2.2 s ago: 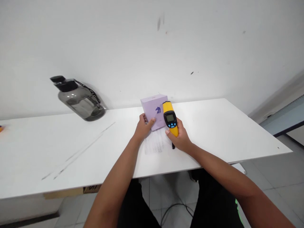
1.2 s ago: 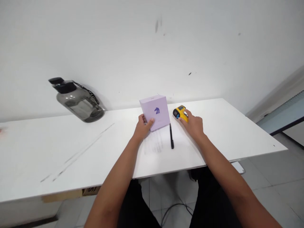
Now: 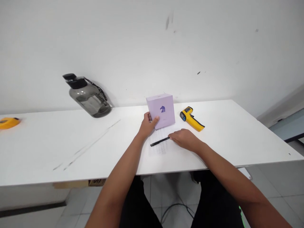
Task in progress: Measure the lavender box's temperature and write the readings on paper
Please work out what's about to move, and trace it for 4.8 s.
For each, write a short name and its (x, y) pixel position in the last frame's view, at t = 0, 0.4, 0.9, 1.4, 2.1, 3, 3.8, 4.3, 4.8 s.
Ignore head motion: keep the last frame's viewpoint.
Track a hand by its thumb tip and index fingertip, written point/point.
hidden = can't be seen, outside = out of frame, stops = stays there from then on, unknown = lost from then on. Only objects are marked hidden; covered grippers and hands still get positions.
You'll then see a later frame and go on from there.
black pen: (161, 141) (181, 143) (178, 139) (178, 140) (177, 139) (180, 139) (196, 134) (180, 132) (180, 145)
right hand: (169, 138)/(168, 138) (165, 139)/(167, 149) (162, 139)/(174, 145) (163, 140)/(174, 146) (163, 141)/(174, 146) (165, 139)/(176, 144) (187, 123)/(175, 126) (181, 127)/(176, 123) (189, 122)/(194, 116)

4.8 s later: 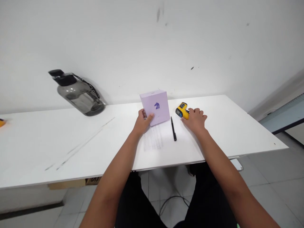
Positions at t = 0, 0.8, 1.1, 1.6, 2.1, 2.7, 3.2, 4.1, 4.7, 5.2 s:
yellow infrared thermometer: (184, 112) (179, 108) (164, 117) (164, 116) (163, 116) (180, 108) (179, 108) (177, 109) (176, 109) (179, 106)
right hand: (183, 117)/(188, 111) (171, 117)/(174, 108) (161, 128)/(162, 122) (160, 127)/(163, 123) (160, 127)/(162, 123) (170, 117)/(175, 113) stops

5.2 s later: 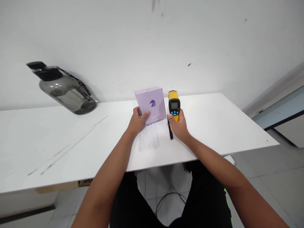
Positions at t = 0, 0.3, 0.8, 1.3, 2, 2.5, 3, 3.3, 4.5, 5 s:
yellow infrared thermometer: (176, 104) (178, 102) (178, 108) (182, 113) stops
black pen: (170, 129) (170, 129) (170, 129) (166, 130) (155, 152) (160, 147) (157, 147) (156, 148) (153, 150) (152, 150)

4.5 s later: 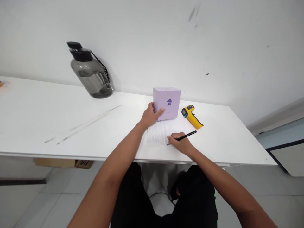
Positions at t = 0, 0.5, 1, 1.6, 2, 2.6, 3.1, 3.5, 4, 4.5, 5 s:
lavender box: (167, 104) (167, 104) (167, 103) (167, 103) (165, 104) (159, 100) (157, 102) stops
black pen: (182, 137) (183, 137) (184, 137) (183, 137) (184, 133) (190, 140) (190, 127) (194, 129) (185, 134) (171, 124) (173, 123)
printed paper sheet: (159, 134) (159, 134) (159, 134) (159, 134) (159, 134) (159, 134) (172, 137) (171, 139) (163, 136) stops
left hand: (164, 109)/(156, 104) (164, 109)/(156, 103) (164, 109)/(156, 104) (164, 108)/(156, 104) (163, 108)/(154, 103) (160, 109)/(147, 100) (158, 112)/(147, 101) (158, 114)/(146, 103) (156, 112)/(141, 101) (156, 109)/(150, 104) (155, 108)/(149, 103)
right hand: (167, 137)/(171, 145) (168, 136)/(173, 144) (168, 136)/(175, 143) (168, 136)/(175, 144) (170, 132)/(172, 140) (175, 138)/(176, 146) (174, 119)/(174, 131) (179, 121)/(171, 132) (174, 128)/(170, 121) (176, 121)/(172, 117) (184, 118)/(188, 114)

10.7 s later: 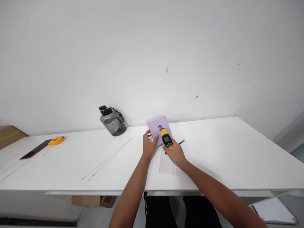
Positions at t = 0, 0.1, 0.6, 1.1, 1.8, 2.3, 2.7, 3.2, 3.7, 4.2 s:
yellow infrared thermometer: (167, 139) (167, 139) (166, 139) (172, 135) (191, 128) (190, 130) (194, 132) stops
black pen: (175, 146) (175, 146) (175, 146) (175, 146) (175, 146) (175, 146) (174, 147) (188, 139) stops
left hand: (157, 135)/(150, 130) (157, 135)/(150, 130) (157, 135)/(150, 130) (159, 137)/(148, 131) (163, 141)/(148, 129) (164, 146)/(150, 130) stops
right hand: (163, 145)/(165, 143) (163, 145)/(165, 143) (163, 146)/(165, 143) (167, 141)/(172, 133) (193, 134)/(193, 128) (191, 135)/(192, 129) (181, 144)/(177, 141) (179, 139)/(182, 140) (180, 143)/(181, 144) (180, 143)/(182, 144)

